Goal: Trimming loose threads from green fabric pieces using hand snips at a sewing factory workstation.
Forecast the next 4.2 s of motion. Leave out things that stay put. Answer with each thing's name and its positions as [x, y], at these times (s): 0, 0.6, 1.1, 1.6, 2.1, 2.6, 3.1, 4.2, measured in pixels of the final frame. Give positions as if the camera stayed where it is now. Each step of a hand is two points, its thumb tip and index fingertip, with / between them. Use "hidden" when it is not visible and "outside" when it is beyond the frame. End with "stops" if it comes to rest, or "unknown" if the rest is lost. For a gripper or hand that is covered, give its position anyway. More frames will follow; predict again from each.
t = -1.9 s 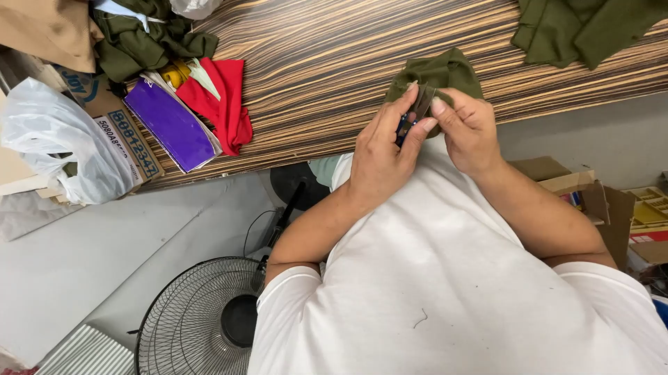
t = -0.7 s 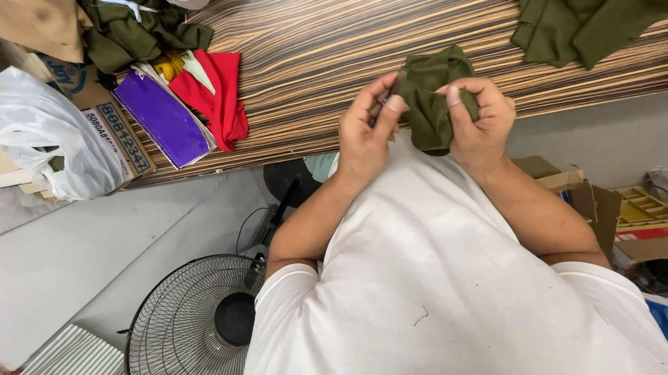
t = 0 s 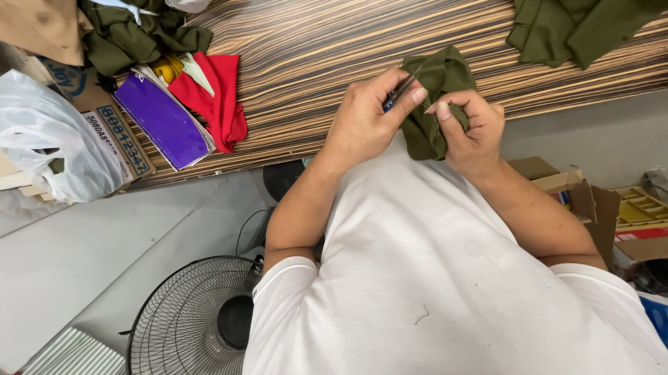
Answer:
blue-handled thread snips: [401, 90] [409, 106] [410, 106] [404, 103] hidden hidden hidden hidden
large green fabric piece: [437, 96] [441, 97] [441, 96] [441, 91] [433, 88] [438, 84] [457, 62] [452, 77]
left hand: [422, 91]/[412, 98] [428, 108]/[424, 106] [436, 112]/[447, 80] [424, 100]/[421, 106] outside outside outside [438, 65]/[429, 68]
right hand: [443, 103]/[436, 109] [459, 106]/[455, 109] [448, 105]/[445, 111] [434, 104]/[426, 114] [468, 68]/[455, 73] [474, 75]/[462, 79] [490, 33]/[467, 40] [432, 86]/[441, 75]

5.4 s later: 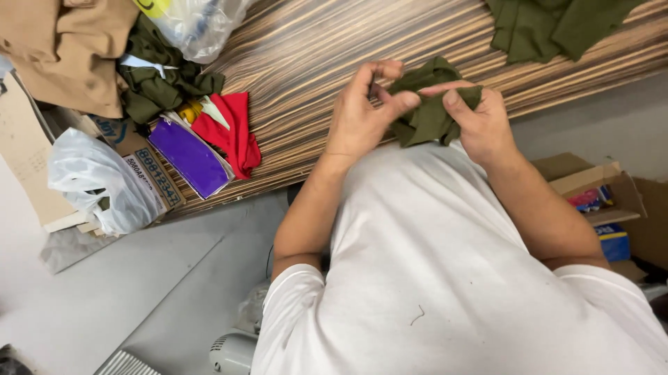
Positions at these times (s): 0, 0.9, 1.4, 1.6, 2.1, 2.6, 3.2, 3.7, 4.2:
blue-handled thread snips: [374, 92] [420, 114] [422, 114] [422, 113] [420, 105] [415, 107] [418, 115] [388, 107] [397, 103]
large green fabric piece: [430, 104] [429, 95] [430, 95] [430, 94] [429, 92] [430, 90] [427, 87] [426, 100] [423, 100]
left hand: [413, 97]/[396, 78] [424, 126]/[418, 99] [428, 124]/[421, 96] [428, 124]/[420, 96] [427, 116]/[420, 94] [428, 114]/[414, 92] [433, 120]/[420, 99] [395, 111]/[389, 90] [399, 106]/[398, 92]
right hand: [446, 94]/[427, 96] [459, 76]/[423, 85] [461, 77]/[426, 87] [460, 78]/[425, 86] [461, 82]/[434, 90] [452, 99]/[439, 105] [428, 106]/[429, 102] [424, 114]/[421, 102] [430, 92]/[425, 95]

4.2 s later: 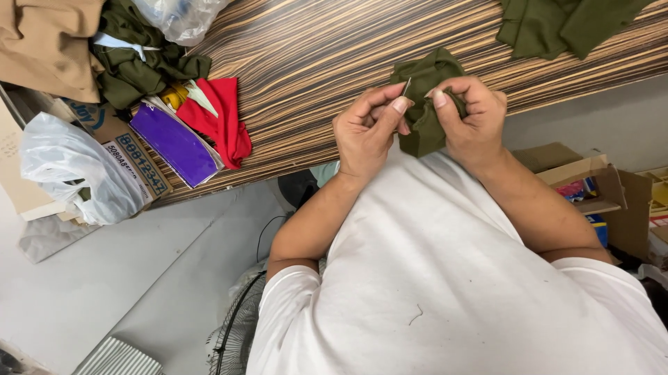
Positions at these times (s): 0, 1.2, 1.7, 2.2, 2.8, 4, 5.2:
blue-handled thread snips: [401, 98] [394, 107] [393, 107] [364, 106] [386, 100] [411, 86] hidden
large green fabric piece: [428, 96] [430, 98] [428, 96] [431, 94] [434, 101] [438, 96] [450, 25]
left hand: [402, 101]/[402, 86] [421, 99]/[411, 100] [411, 94]/[412, 108] [382, 85]/[381, 107] [417, 92]/[426, 78] [443, 92]/[441, 82] [444, 23]/[446, 8]
right hand: [436, 87]/[430, 90] [431, 102]/[436, 103] [432, 98]/[432, 98] [408, 131]/[418, 120] [456, 95]/[428, 101] [466, 78]/[484, 105] [578, 73]/[551, 104]

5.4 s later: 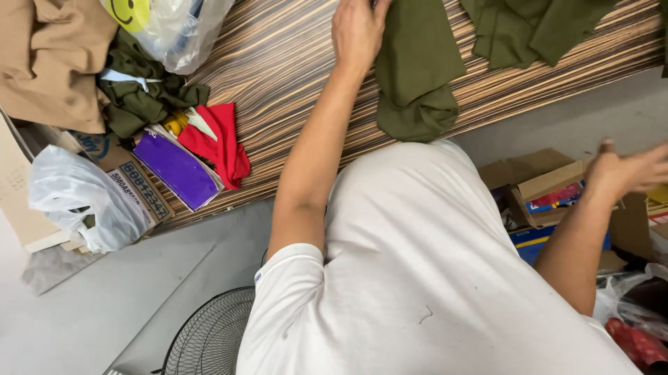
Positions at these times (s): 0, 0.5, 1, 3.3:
blue-handled thread snips: hidden [393, 69] [257, 142] [289, 84]
large green fabric piece: [420, 47] [429, 60] [362, 82] [314, 40]
left hand: outside [385, 59]/[404, 55] [259, 127]/[251, 125] [296, 72]/[288, 74]
right hand: [611, 135]/outside [487, 69]/[516, 13] [449, 49]/[463, 37] unknown

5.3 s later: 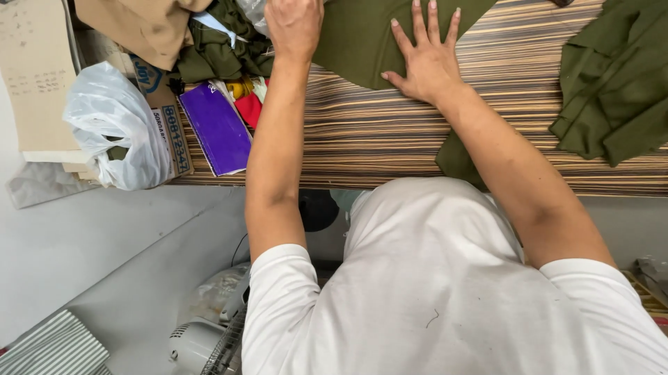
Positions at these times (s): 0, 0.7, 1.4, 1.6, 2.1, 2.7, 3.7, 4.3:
blue-handled thread snips: hidden [342, 74] [440, 124] [429, 127] [436, 142] [433, 154] [478, 182] hidden
large green fabric piece: [376, 37] [390, 51] stops
small green fabric piece: [457, 161] [457, 161] [463, 149] [468, 149] [479, 168] [499, 175] [530, 186] [525, 214]
right hand: [382, 75]/[393, 20] [477, 84]/[486, 66] [468, 140]/[488, 135] [483, 137]/[489, 137] [458, 188]/[495, 160] [569, 190]/[533, 176] [537, 194]/[539, 179] [505, 215]/[526, 201]

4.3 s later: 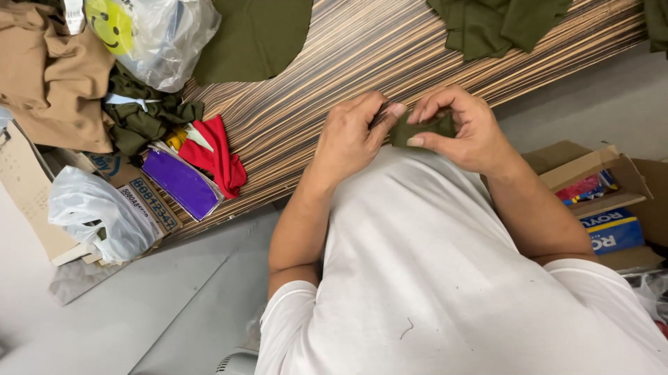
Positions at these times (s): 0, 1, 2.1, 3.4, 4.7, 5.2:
blue-handled thread snips: hidden hidden [362, 103] [407, 123] [396, 116] [400, 122]
small green fabric piece: [421, 129] [419, 134] [416, 112] [416, 113] [402, 110] [403, 109]
left hand: [400, 110]/[387, 118] [402, 123]/[401, 110] [385, 102]/[383, 87] [414, 134]/[404, 98] [408, 126]/[395, 91] [411, 132]/[401, 98]
right hand: [410, 140]/[422, 117] [409, 138]/[406, 89] [433, 89]/[427, 87] [431, 99]/[427, 91] [417, 108]/[416, 97] [425, 100]/[423, 106]

